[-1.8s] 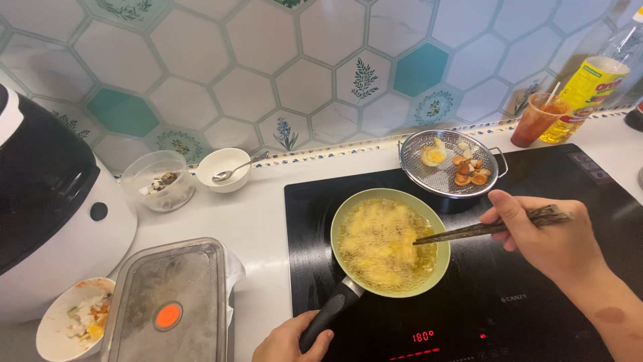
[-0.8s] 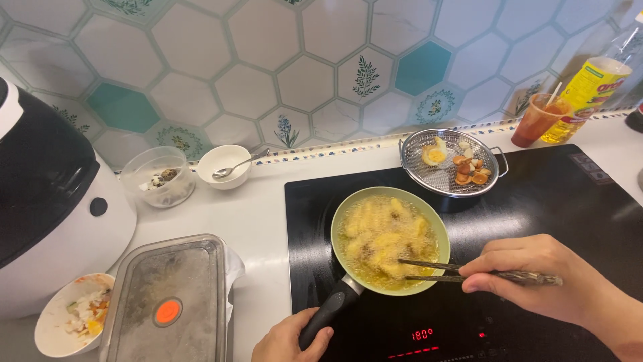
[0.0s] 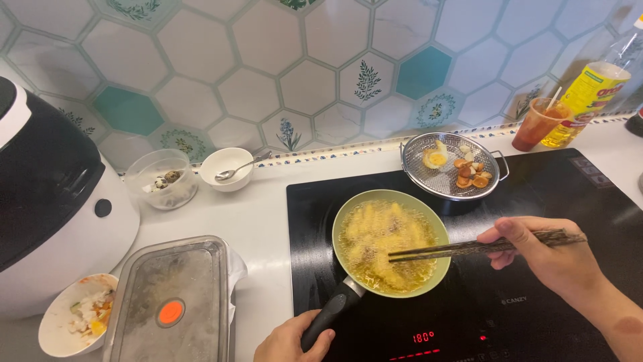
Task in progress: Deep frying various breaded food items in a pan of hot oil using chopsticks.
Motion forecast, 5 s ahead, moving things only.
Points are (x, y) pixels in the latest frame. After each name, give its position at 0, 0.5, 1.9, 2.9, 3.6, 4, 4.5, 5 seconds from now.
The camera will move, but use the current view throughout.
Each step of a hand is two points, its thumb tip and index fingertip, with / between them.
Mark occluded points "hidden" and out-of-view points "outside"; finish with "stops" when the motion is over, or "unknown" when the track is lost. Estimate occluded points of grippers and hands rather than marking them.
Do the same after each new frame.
dark wooden chopsticks: (487, 246) (459, 247) (440, 219) (421, 229) (434, 220) (438, 234) (440, 241) (475, 229)
golden breaded stick: hidden hidden (362, 219) (353, 221) (351, 233) stops
right hand: (504, 225)/(486, 236) (460, 239)/(457, 243) (456, 199)/(440, 207) (434, 225)/(424, 226) (450, 202)/(433, 213) (443, 222)/(437, 231) (436, 244)/(435, 240) (499, 204)/(480, 221)

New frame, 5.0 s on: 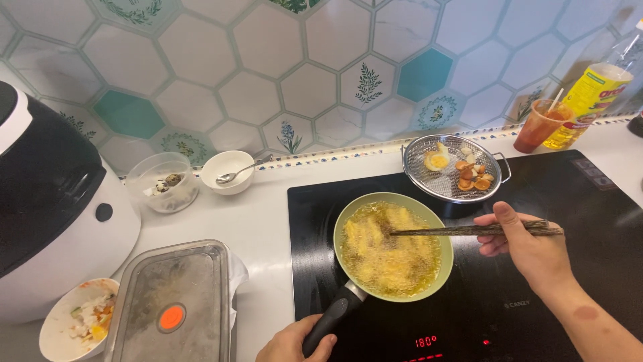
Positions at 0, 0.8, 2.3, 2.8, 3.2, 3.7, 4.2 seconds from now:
dark wooden chopsticks: (476, 230) (457, 232) (498, 233) (491, 246) (484, 263) (479, 267) (487, 287)
right hand: (500, 206)/(482, 222) (478, 214)/(463, 224) (501, 212)/(498, 215) (490, 239)/(483, 233) (477, 270)/(472, 257) (475, 272)/(467, 264) (484, 306)/(475, 288)

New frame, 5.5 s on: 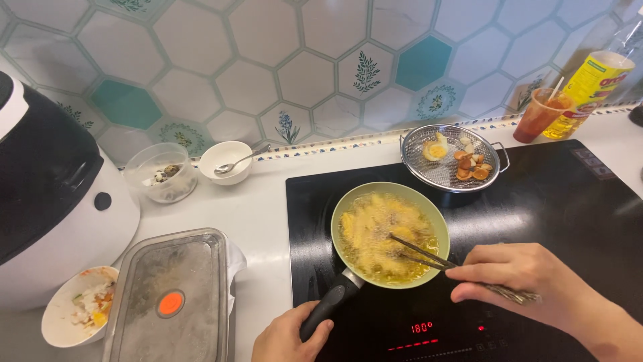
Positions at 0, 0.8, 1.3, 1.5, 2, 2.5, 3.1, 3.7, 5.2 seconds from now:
dark wooden chopsticks: (463, 271) (465, 264) (491, 234) (486, 241) (496, 228) (503, 220) (479, 222) (500, 216) (439, 245)
right hand: (461, 298)/(453, 276) (462, 286)/(459, 269) (508, 219)/(491, 225) (491, 233)/(484, 233) (526, 201)/(505, 220) (541, 187)/(510, 214) (488, 221)/(479, 217) (533, 188)/(509, 209) (438, 254)/(432, 241)

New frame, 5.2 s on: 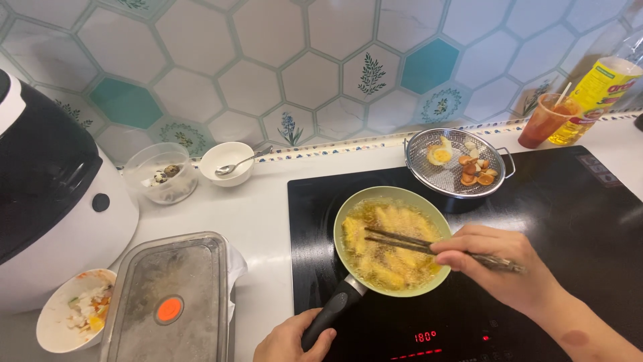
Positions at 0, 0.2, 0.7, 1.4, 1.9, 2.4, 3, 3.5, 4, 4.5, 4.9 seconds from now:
dark wooden chopsticks: (444, 250) (454, 251) (425, 293) (432, 272) (432, 261) (419, 262) (459, 226) (425, 234) (408, 250) (410, 235) (429, 220)
golden breaded stick: (352, 231) (352, 231) hidden hidden hidden (355, 220) (365, 224) (363, 221) (361, 218) (359, 215) (351, 229)
right hand: (444, 260)/(437, 246) (451, 260)/(444, 247) (423, 325)/(417, 304) (430, 288)/(424, 273) (424, 281)/(420, 265) (411, 287)/(411, 269) (485, 205)/(463, 219) (422, 246)/(415, 233) (400, 271)/(396, 257) (406, 245)/(403, 237) (470, 195)/(437, 215)

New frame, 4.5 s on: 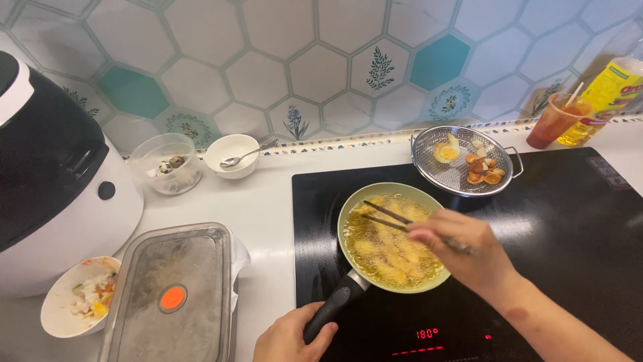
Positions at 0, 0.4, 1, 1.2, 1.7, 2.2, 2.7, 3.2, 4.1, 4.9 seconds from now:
dark wooden chopsticks: (418, 229) (437, 216) (464, 224) (470, 225) (490, 232) (492, 223) (492, 248) (518, 230) (550, 181) (505, 265)
short breaded stick: hidden hidden hidden hidden hidden hidden hidden (409, 238) (460, 157) (463, 180)
golden breaded stick: (366, 208) (357, 223) (358, 233) stops
left hand: (332, 328)/(327, 304) (334, 326)/(327, 307) (334, 325)/(328, 300) (334, 324)/(328, 304) (333, 325)/(327, 301) (332, 325)/(325, 304) (333, 328)/(328, 304) (332, 327)/(329, 306) (320, 319)/(327, 308) (333, 325)/(328, 307)
right hand: (414, 239)/(411, 231) (480, 191)/(445, 211) (480, 205)/(463, 212) (476, 210)/(465, 217) (500, 213)/(488, 221) (497, 210)/(489, 216) (487, 250)/(481, 241) (580, 203)/(540, 226) (585, 161)/(560, 174) (506, 265)/(499, 262)

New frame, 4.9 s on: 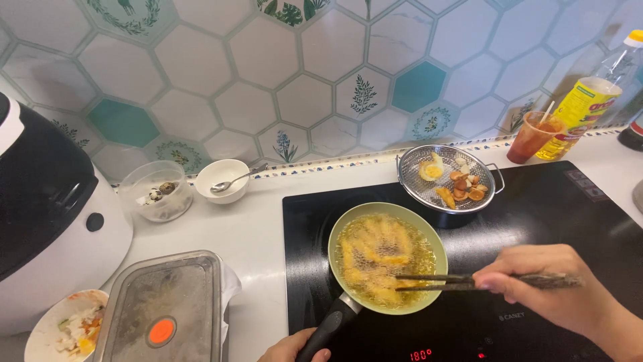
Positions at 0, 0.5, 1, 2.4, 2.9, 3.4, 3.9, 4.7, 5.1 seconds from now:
dark wooden chopsticks: (488, 283) (497, 256) (495, 256) (435, 294) (465, 255) (461, 255) (446, 258) (473, 256) (442, 251)
golden breaded stick: (394, 286) (395, 263) (398, 265) (429, 194) stops
golden breaded stick: (384, 297) (384, 297) (384, 297) (384, 297) (391, 274) (390, 280) stops
right hand: (489, 283)/(483, 279) (540, 223)/(512, 247) (533, 222)/(510, 244) (428, 311)/(423, 295) (515, 225)/(483, 247) (484, 234)/(467, 243) (453, 247)/(445, 249) (508, 232)/(485, 250) (451, 250)/(444, 246)

